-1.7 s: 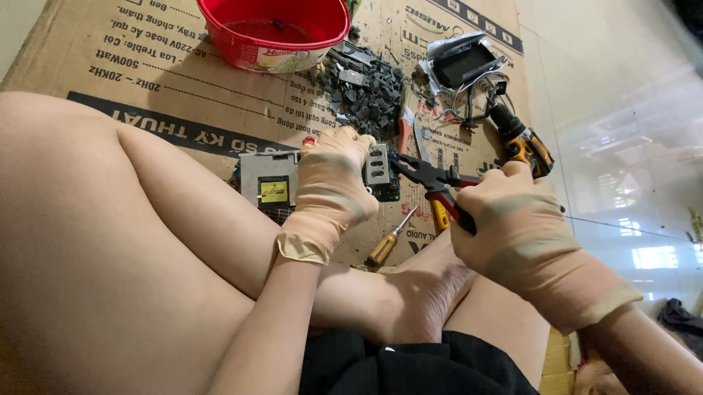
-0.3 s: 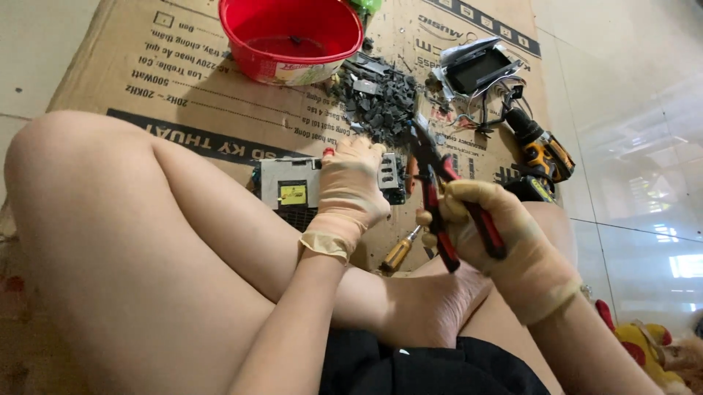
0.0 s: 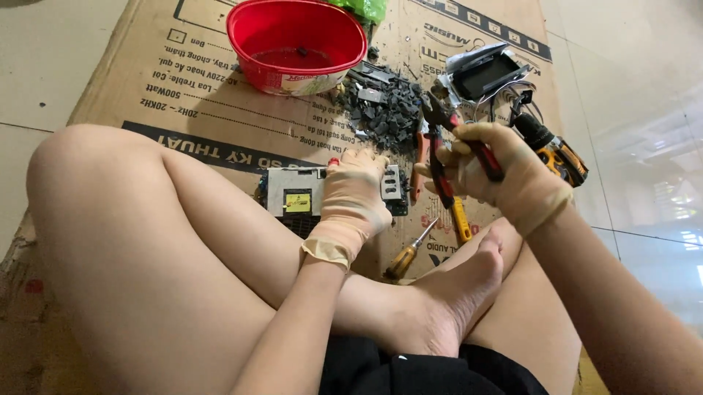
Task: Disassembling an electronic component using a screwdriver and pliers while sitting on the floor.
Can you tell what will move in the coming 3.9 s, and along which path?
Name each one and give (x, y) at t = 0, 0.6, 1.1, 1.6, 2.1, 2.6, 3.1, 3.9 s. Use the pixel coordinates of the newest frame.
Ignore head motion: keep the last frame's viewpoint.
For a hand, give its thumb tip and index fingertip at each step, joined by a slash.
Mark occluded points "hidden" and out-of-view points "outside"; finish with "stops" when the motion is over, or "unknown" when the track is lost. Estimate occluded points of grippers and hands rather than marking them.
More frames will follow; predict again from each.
red and black pliers: (453, 145) (493, 196) (482, 182) (479, 182) (474, 182) (475, 185) (467, 187) (465, 187)
circuit board with metal heat sinks: (333, 192) (322, 194) (323, 201) (320, 199) (320, 199) (320, 199) (321, 201) (309, 199)
left hand: (369, 207)/(382, 165) (373, 215)/(382, 183) (381, 229)/(376, 191) (394, 157)/(384, 158) (390, 136)/(380, 129) (312, 39)/(297, 23) (393, 227)/(381, 169) (379, 225)/(376, 183)
right hand: (455, 128)/(466, 143) (502, 183)/(512, 189) (496, 172)/(498, 182) (489, 171)/(483, 178) (483, 170)/(475, 175) (485, 170)/(481, 180) (478, 176)/(478, 185) (476, 178)/(474, 184)

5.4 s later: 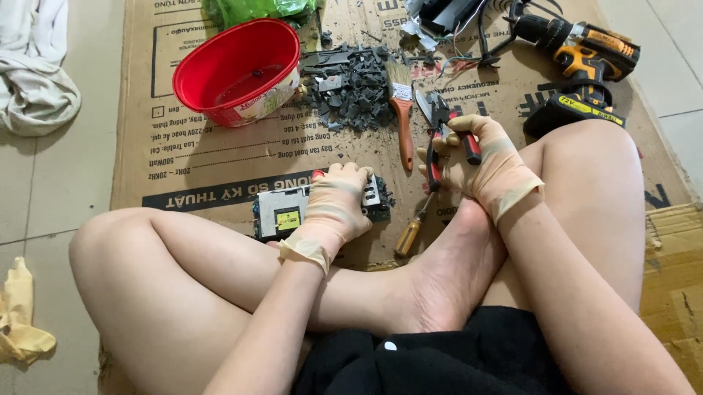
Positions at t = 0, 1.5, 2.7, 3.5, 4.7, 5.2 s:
red and black pliers: (447, 138) (446, 138) (427, 197) (411, 195) (407, 203) (426, 178)
circuit board with metal heat sinks: (321, 207) (322, 207) (301, 188) (306, 192) (314, 190) (314, 189)
left hand: (364, 222)/(366, 174) (373, 230)/(359, 172) (343, 199)/(322, 144) (342, 197)/(326, 147) (353, 195)/(329, 143) (352, 192)/(329, 141)
right hand: (454, 122)/(460, 130) (448, 123)/(457, 128) (425, 223)/(441, 230) (423, 235)/(439, 220) (410, 218)/(427, 235) (445, 222)/(459, 199)

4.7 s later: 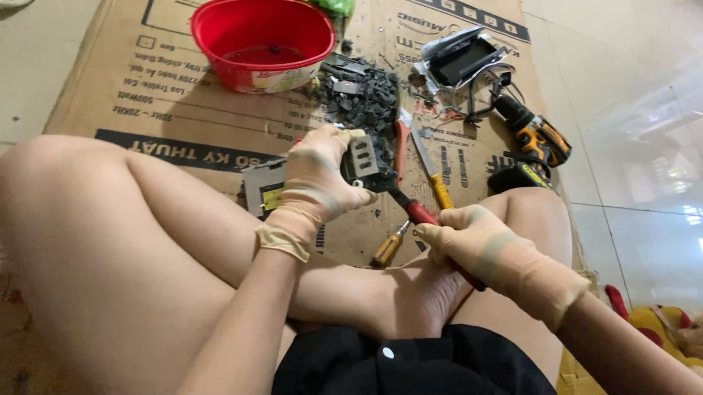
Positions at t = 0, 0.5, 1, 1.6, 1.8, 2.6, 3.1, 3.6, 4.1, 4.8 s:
red and black pliers: (423, 217) (443, 201) (444, 204) (430, 204) (435, 208) (430, 205) (422, 190) (432, 197) (461, 224) (456, 219)
circuit board with metal heat sinks: (316, 178) (313, 176) (314, 178) (310, 176) (311, 177) (309, 163) (310, 165) (308, 164) (317, 165) (316, 164)
left hand: (367, 195)/(356, 137) (364, 192)/(354, 135) (364, 194)/(354, 136) (361, 189)/(356, 139) (357, 192)/(359, 143) (359, 169)/(339, 108) (361, 170)/(343, 115) (362, 169)/(341, 111) (366, 178)/(354, 125) (365, 183)/(355, 122)
right hand: (422, 231)/(434, 251) (451, 243)/(468, 227) (447, 235)/(466, 224) (456, 243)/(451, 194) (457, 244)/(445, 220) (433, 202)/(391, 201) (430, 205)/(389, 188) (444, 212)/(400, 192) (463, 253)/(421, 211) (473, 243)/(455, 236)

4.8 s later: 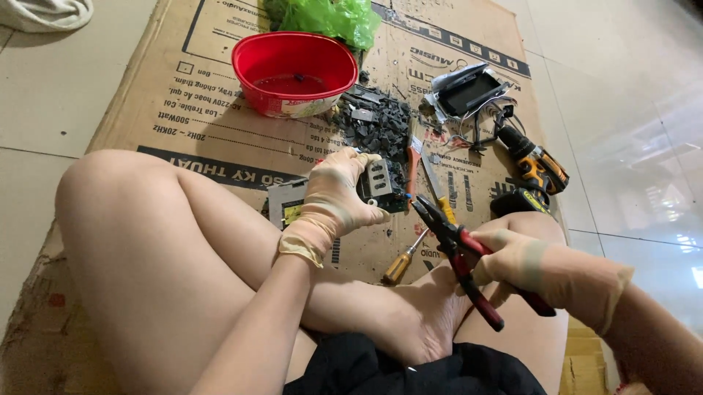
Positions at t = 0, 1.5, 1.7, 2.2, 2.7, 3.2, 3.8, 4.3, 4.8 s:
red and black pliers: (467, 255) (446, 223) (451, 225) (463, 233) (474, 218) (490, 234) (479, 247) (468, 250) (439, 235)
circuit board with metal heat sinks: (336, 196) (333, 195) (330, 210) (336, 224) (346, 204) (337, 182) (331, 188) stops
left hand: (382, 216)/(374, 160) (380, 210)/(373, 155) (379, 235)/(379, 179) (380, 260)/(380, 210) (383, 222)/(377, 197) (387, 195)/(363, 137) (384, 195)/(364, 139) (378, 203)/(365, 147) (378, 203)/(365, 150)
right hand: (483, 279)/(465, 271) (456, 237)/(457, 221) (473, 238)/(462, 214) (450, 218)/(445, 203) (444, 212)/(453, 194) (428, 253)/(418, 240) (417, 257)/(415, 249) (421, 265)/(423, 252) (420, 258)/(417, 242)

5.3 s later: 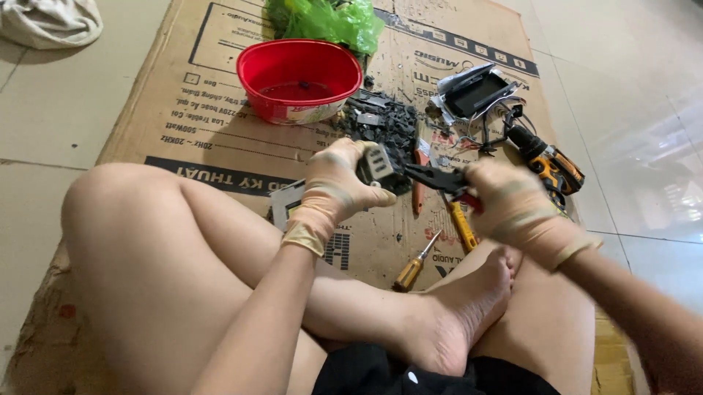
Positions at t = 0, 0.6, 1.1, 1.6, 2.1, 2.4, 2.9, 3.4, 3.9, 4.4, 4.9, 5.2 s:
red and black pliers: (459, 187) (418, 107) (370, 90) (464, 156) (478, 186) stops
circuit board with metal heat sinks: (338, 188) (339, 207) (329, 213) (337, 210) (336, 214) (339, 213) (335, 215) (329, 216) (336, 224) (332, 226) stops
amber-handled screwdriver: (417, 261) (417, 261) (417, 261) (417, 261) (417, 261) (417, 261) (418, 249) (419, 235) (422, 252) (404, 264) (401, 265) (396, 256)
left hand: (388, 201)/(377, 154) (384, 225)/(379, 193) (376, 241)/(370, 206) (383, 231)/(373, 199) (382, 233)/(374, 202) (382, 234)/(374, 197) (378, 237)/(373, 198) (376, 241)/(370, 199) (378, 242)/(373, 206) (373, 243)/(368, 201) stops
right hand: (470, 201)/(468, 186) (425, 136)/(432, 121) (383, 112)/(385, 116) (459, 173)/(464, 182) (472, 205)/(480, 212) (455, 230)/(458, 239) (419, 240)/(430, 249) (419, 240)/(411, 251) (421, 260)/(413, 269) (408, 271)/(408, 287) (409, 273)/(403, 279) (401, 262)/(395, 268)

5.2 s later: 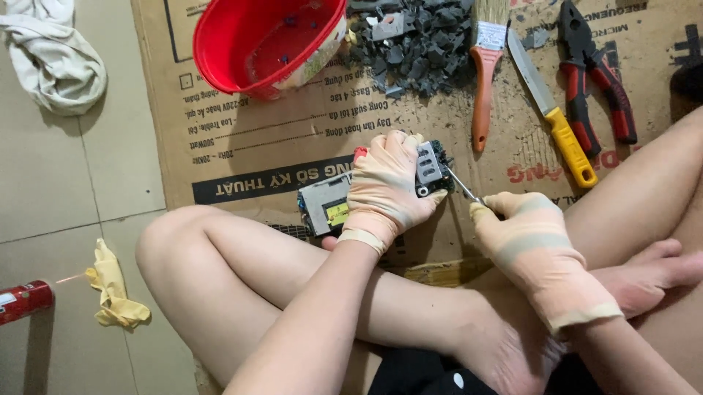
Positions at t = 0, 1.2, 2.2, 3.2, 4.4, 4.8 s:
right hand: (482, 213)/(482, 214) (484, 204)/(482, 202) (482, 207)/(482, 205) (494, 223)/(487, 233) stops

